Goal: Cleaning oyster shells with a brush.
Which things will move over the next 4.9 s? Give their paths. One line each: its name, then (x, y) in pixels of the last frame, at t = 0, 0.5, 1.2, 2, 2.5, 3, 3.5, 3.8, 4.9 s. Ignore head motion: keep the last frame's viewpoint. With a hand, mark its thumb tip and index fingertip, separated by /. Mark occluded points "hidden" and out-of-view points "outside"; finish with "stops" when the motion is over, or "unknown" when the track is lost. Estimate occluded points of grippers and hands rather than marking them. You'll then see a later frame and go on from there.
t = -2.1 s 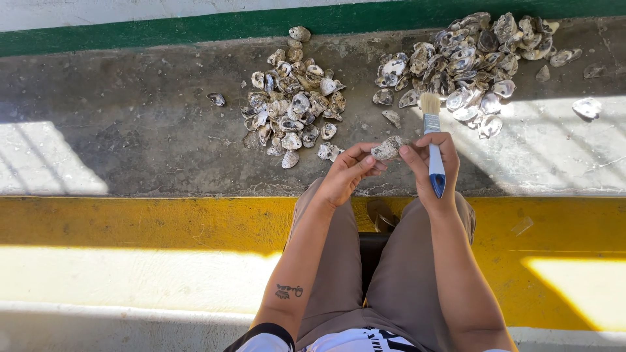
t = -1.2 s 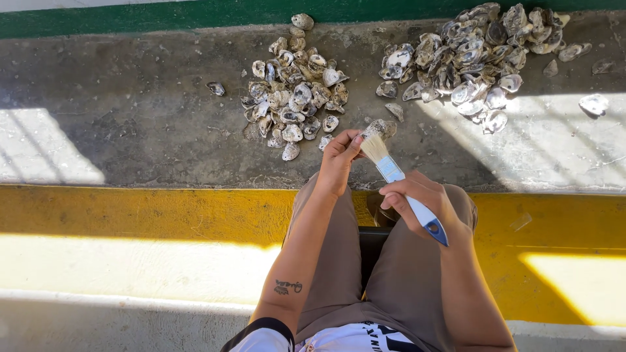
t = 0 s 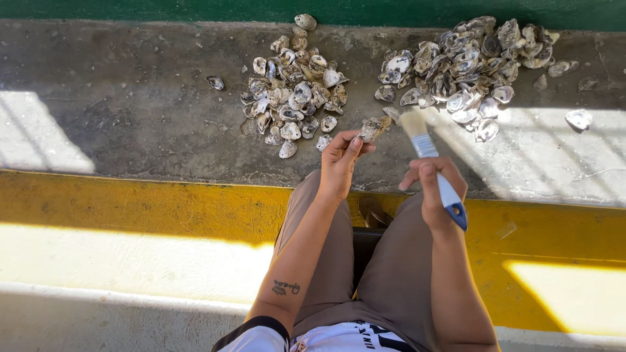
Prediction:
white and blue paintbrush: (433, 168) (417, 180) (449, 151) (418, 170) (422, 177) (413, 183) (410, 171) (420, 147) (401, 104)
small speckled oyster shell: (373, 129) (370, 125) (396, 152) (370, 139) (371, 137) (365, 134) (348, 161) hidden hidden
left hand: (359, 140)/(365, 134) (353, 137)/(360, 133) (383, 162)/(385, 145) (367, 150)/(361, 133) (366, 150)/(360, 133) (358, 149)/(351, 132) (345, 161)/(339, 150) (331, 151)/(309, 128) (358, 189)/(357, 172)
right hand: (425, 165)/(414, 165) (408, 179)/(401, 177) (419, 151)/(435, 148) (405, 167)/(397, 171) (406, 176)/(402, 177) (400, 184)/(396, 183) (393, 172)/(396, 174) (401, 154)/(405, 147) (395, 116)/(394, 111)

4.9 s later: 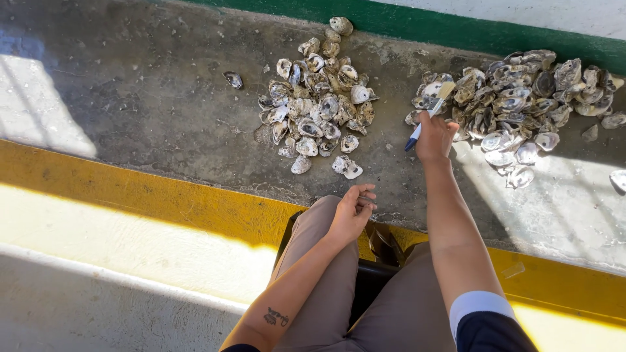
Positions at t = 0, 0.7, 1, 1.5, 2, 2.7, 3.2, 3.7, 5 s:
white and blue paintbrush: (428, 116) (449, 175) (433, 220) (431, 220) (443, 214) (422, 215) (457, 206) (480, 194) (441, 227)
round oyster shell with dark interior: (415, 118) (410, 190) (405, 173) (402, 178) (405, 186) (403, 179) (402, 189) (422, 222) (394, 188)
left hand: (369, 207)/(371, 189) (396, 170)/(398, 160) (396, 159)/(396, 149) (392, 161)/(393, 148) (389, 163)/(394, 150) (389, 167)/(385, 156) (391, 167)/(388, 162) (409, 195)/(408, 173) (369, 153)/(390, 157)
right hand: (419, 128)/(419, 123) (423, 173)/(435, 168) (425, 223)/(417, 215) (426, 220)/(416, 217) (426, 212)/(417, 208) (407, 217)/(401, 211) (443, 202)/(432, 199) (439, 189)/(459, 189) (416, 222)/(416, 221)

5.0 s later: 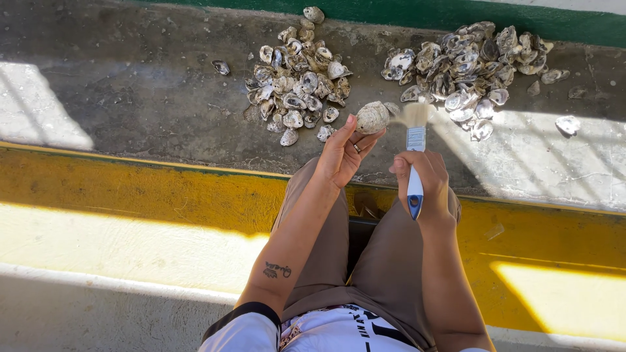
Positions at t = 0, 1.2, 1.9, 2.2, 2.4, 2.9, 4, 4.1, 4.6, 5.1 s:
white and blue paintbrush: (416, 160) (407, 163) (393, 177) (422, 170) (423, 174) (394, 188) (420, 167) (425, 172) (431, 172) (420, 184)
round oyster shell with dark interior: (372, 118) (380, 123) (380, 121) (353, 111) (358, 123) (372, 128) (382, 138) (381, 139) (383, 138) (378, 134)
left hand: (350, 118)/(369, 121) (371, 135)/(373, 128) (369, 134)/(371, 128) (340, 121)/(345, 117) (359, 133)/(357, 123) (375, 151)/(365, 114) (382, 155)/(380, 128) (381, 155)/(379, 129) (380, 156)/(379, 129) (378, 150)/(377, 125)
right hand: (395, 159)/(395, 161) (388, 160)/(387, 163) (385, 173)/(383, 174) (404, 164)/(404, 166) (404, 169)/(404, 171) (382, 188)/(378, 191) (399, 169)/(397, 169) (407, 168)/(404, 169) (426, 172)/(411, 168) (427, 188)/(408, 160)

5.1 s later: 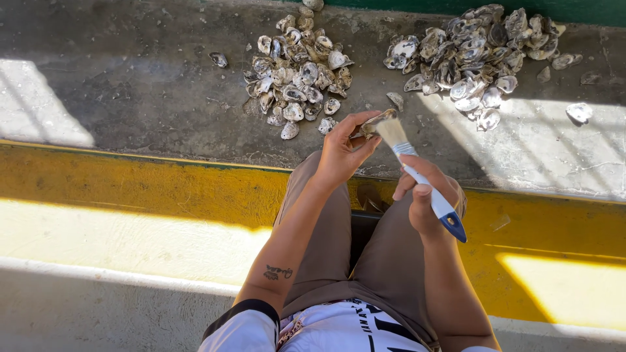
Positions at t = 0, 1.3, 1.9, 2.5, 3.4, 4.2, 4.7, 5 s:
white and blue paintbrush: (419, 178) (412, 178) (419, 175) (414, 170) (484, 104) (416, 100) (423, 98) (438, 100)
round oyster shell with dark interior: (377, 123) (372, 125) (370, 126) (362, 127) (294, 76) stops
left hand: (377, 140)/(375, 115) (374, 141)/(371, 116) (370, 143)/(369, 117) (362, 145)/(359, 121) (356, 153)/(350, 133) (360, 157)/(360, 145) stops
right hand: (425, 182)/(407, 152) (400, 171)/(406, 158) (406, 169)/(411, 158) (407, 165)/(410, 156) (459, 106)/(468, 104) (420, 111)/(411, 104) (428, 116)/(417, 106) (433, 117)/(430, 105)

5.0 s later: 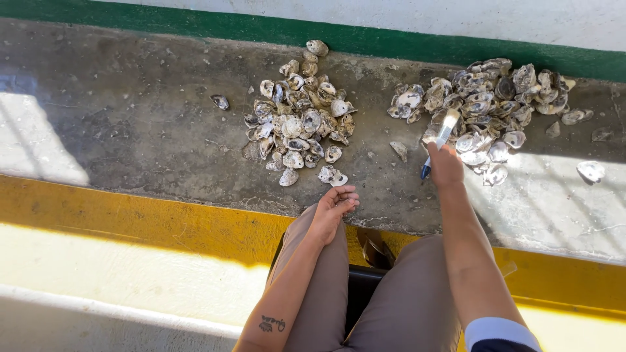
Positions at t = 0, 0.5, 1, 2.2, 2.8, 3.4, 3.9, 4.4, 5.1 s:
white and blue paintbrush: (439, 144) (421, 164) (392, 213) (378, 205) (374, 212) (412, 213) (448, 227) (454, 238) (437, 251)
pale oval oyster shell: (431, 140) (382, 166) (374, 158) (360, 151) (375, 149) (378, 152) (409, 168) (418, 171) (420, 162)
left hand: (351, 201)/(352, 189) (388, 185)/(379, 151) (354, 160)/(370, 152) (345, 158)/(354, 145) (358, 161)/(367, 149) (362, 163)/(371, 147) (387, 172)/(398, 159) (395, 176)/(404, 162) (395, 175)/(402, 161)
right hand: (434, 160)/(431, 148) (394, 170)/(412, 163) (387, 219)/(379, 216) (364, 208)/(364, 202) (361, 219)/(360, 211) (395, 216)/(395, 201) (433, 227)/(437, 208) (437, 236)/(448, 221) (432, 248)/(432, 228)

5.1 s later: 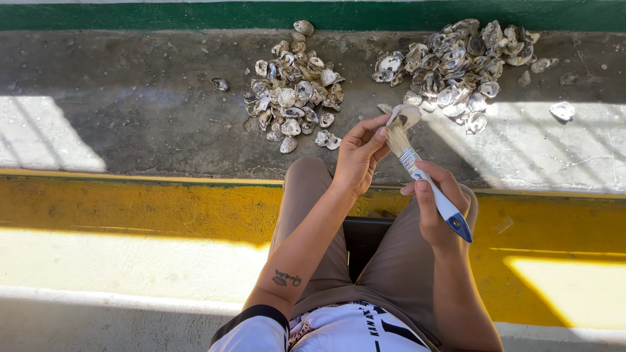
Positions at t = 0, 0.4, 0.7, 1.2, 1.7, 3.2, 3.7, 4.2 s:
white and blue paintbrush: (426, 182) (432, 182) (449, 172) (462, 168) (473, 195) (469, 186) (494, 178) (479, 187)
pale oval oyster shell: (404, 117) (404, 119) (406, 117) (401, 116) (410, 121) (417, 133) stops
left hand: (384, 132)/(388, 120) (386, 134)/(389, 122) (387, 128)/(393, 114) (380, 127)/(391, 120) (398, 141)/(392, 119) (398, 144)/(399, 133) (397, 143)/(392, 129) (398, 144)/(394, 127)
right hand: (422, 179)/(420, 164) (427, 179)/(431, 162) (436, 171)/(442, 156) (448, 170)/(457, 152) (470, 198)/(470, 179) (469, 182)/(461, 172) (493, 180)/(484, 170) (484, 188)/(474, 175)

